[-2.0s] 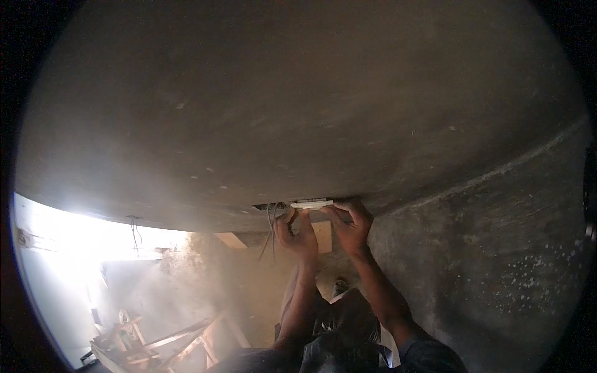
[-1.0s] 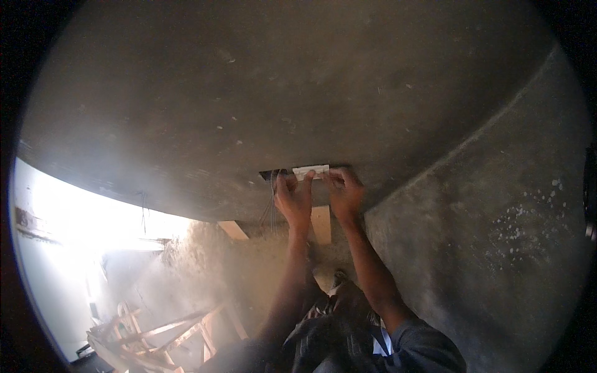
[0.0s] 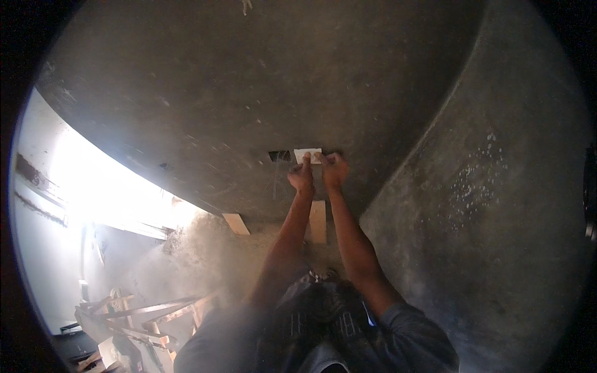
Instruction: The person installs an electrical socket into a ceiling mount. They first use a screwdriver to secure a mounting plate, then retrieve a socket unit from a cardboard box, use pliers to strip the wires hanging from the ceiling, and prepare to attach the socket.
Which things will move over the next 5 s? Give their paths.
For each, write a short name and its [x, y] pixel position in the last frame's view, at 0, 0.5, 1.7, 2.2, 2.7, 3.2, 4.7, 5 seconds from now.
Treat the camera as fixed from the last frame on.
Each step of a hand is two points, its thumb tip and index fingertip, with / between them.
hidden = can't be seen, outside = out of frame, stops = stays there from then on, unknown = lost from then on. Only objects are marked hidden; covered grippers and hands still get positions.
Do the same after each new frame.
left hand: [309, 152]/[306, 165] [310, 149]/[311, 161] [254, 283]/[252, 279] [358, 302]/[362, 307] [316, 233]/[318, 229] [300, 153]/[317, 169] [299, 157]/[312, 166] [298, 159]/[314, 169]
right hand: [318, 151]/[325, 159] [352, 215]/[354, 222] [414, 347]/[410, 350] [391, 344]/[389, 343] [339, 227]/[342, 221] [315, 170]/[319, 169] stops

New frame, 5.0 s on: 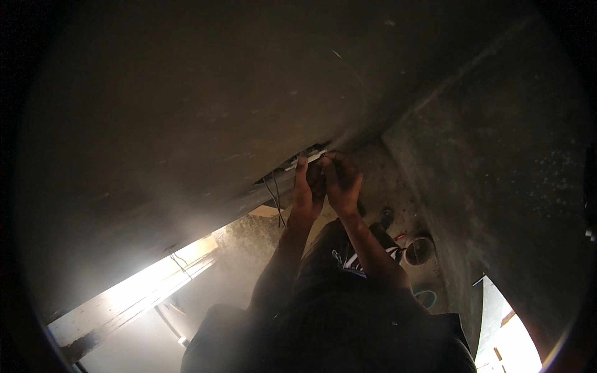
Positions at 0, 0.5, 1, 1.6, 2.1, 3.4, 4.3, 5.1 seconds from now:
left hand: [296, 159]/[322, 156] [298, 158]/[327, 156] [297, 158]/[324, 154] [293, 161]/[324, 157] [325, 183]/[303, 159] [314, 202]/[317, 195] [319, 207]/[318, 196] [321, 216]/[317, 202]
right hand: [327, 161]/[325, 158] [327, 161]/[326, 159] [327, 160]/[326, 158] [327, 158]/[325, 159] [325, 158]/[325, 158] [330, 155]/[330, 164] [328, 163]/[328, 161] [325, 201]/[321, 195]

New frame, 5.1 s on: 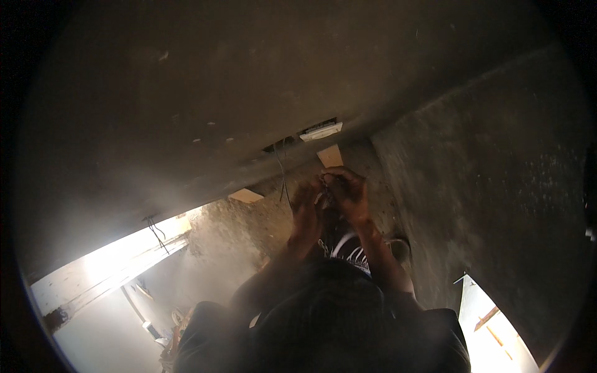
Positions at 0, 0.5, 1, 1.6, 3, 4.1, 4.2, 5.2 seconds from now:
left hand: [321, 195]/[317, 181] [291, 148]/[308, 142] [296, 139]/[308, 134] [296, 144]/[307, 141] [298, 140]/[314, 140] [289, 260]/[288, 259] [289, 261]/[288, 261] [305, 259]/[304, 251]
right hand: [329, 179]/[325, 172] [318, 153]/[318, 147] [315, 154]/[315, 149] [310, 150]/[311, 148] [316, 144]/[314, 146] [331, 158]/[324, 163] [337, 168]/[334, 169] [383, 293]/[385, 288]

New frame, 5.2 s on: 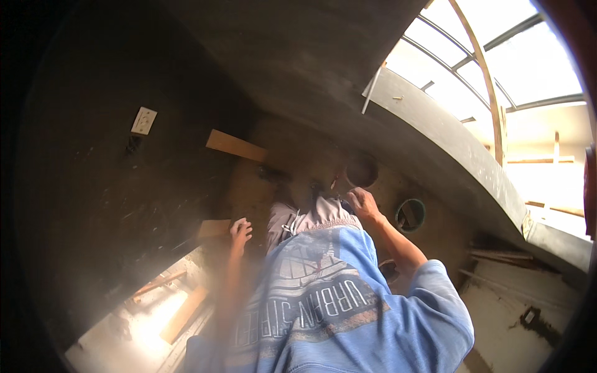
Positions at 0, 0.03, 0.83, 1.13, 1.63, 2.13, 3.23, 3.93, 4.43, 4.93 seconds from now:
green and black screwdriver: hidden hidden [340, 166] [322, 191] [263, 240] [266, 254] [273, 237] [216, 164] [189, 125] [188, 123]
left hand: [246, 223]/[245, 218] [250, 221]/[250, 217] [343, 171]/[337, 157] [327, 195]/[321, 189] [267, 246]/[266, 238] [270, 261]/[266, 251] [280, 241]/[273, 232] [181, 156]/[189, 146] [161, 118]/[165, 116] [162, 117]/[168, 116]
right hand: [345, 199]/[347, 194] [347, 198]/[349, 193] [366, 133]/[358, 141] [349, 149]/[339, 158] [338, 145]/[334, 157] [288, 231]/[279, 228] [281, 202]/[297, 205] [234, 179]/[231, 162] [198, 136]/[198, 122] [203, 133]/[204, 120]

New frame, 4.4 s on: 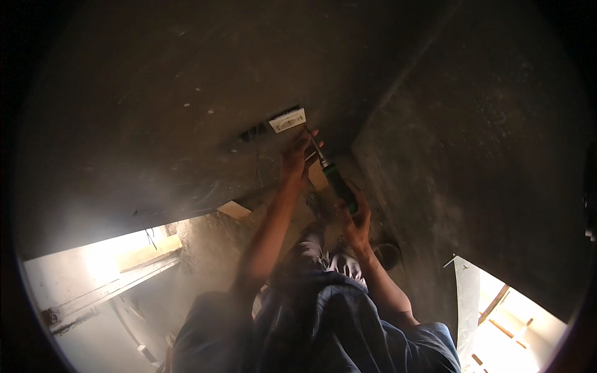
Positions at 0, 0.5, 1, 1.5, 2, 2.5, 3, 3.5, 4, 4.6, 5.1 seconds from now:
green and black screwdriver: [333, 175] [330, 168] [330, 169] [321, 172] [325, 175] [329, 174] stops
left hand: [307, 135]/[304, 128] [306, 132]/[304, 127] [306, 131]/[306, 128] [319, 143]/[326, 144] [333, 167]/[323, 153] [337, 169]/[329, 156] [337, 170]/[330, 157] [337, 169]/[330, 156] [335, 166]/[330, 156] [336, 162]/[332, 154] [332, 160]/[330, 155]
right hand: [340, 203]/[345, 185] [341, 197]/[346, 180] [339, 198]/[346, 178] [339, 195]/[335, 184] [343, 194]/[345, 181] [354, 191]/[340, 186] [357, 189]/[341, 184] [354, 192]/[343, 187] [353, 189]/[349, 180] [351, 191]/[336, 188] [347, 191]/[344, 179]

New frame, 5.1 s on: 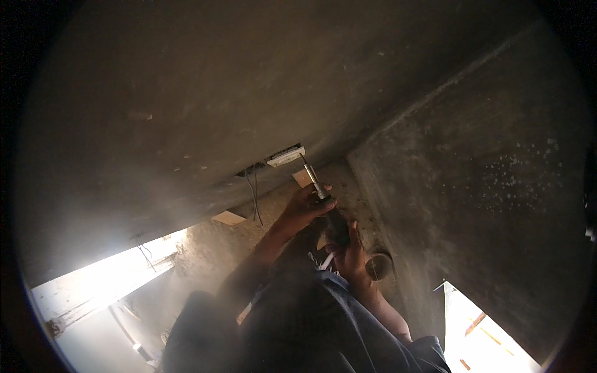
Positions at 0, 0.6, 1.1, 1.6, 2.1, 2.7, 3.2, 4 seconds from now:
green and black screwdriver: [328, 207] [347, 192] [343, 156] [340, 172] [407, 197] [324, 211] [309, 219] [307, 221]
left hand: [332, 200]/[330, 191] [339, 186]/[343, 186] [318, 149]/[339, 146] [320, 155]/[343, 159] [303, 162]/[304, 149] [309, 192]/[309, 182] [295, 197]/[294, 184] [302, 219]/[306, 201]
right hand: [345, 229]/[343, 215] [365, 226]/[369, 202] [370, 176]/[353, 152] [360, 200]/[354, 171] [432, 225]/[436, 199] [333, 239]/[337, 220] [318, 248]/[322, 231] [330, 240]/[314, 236]

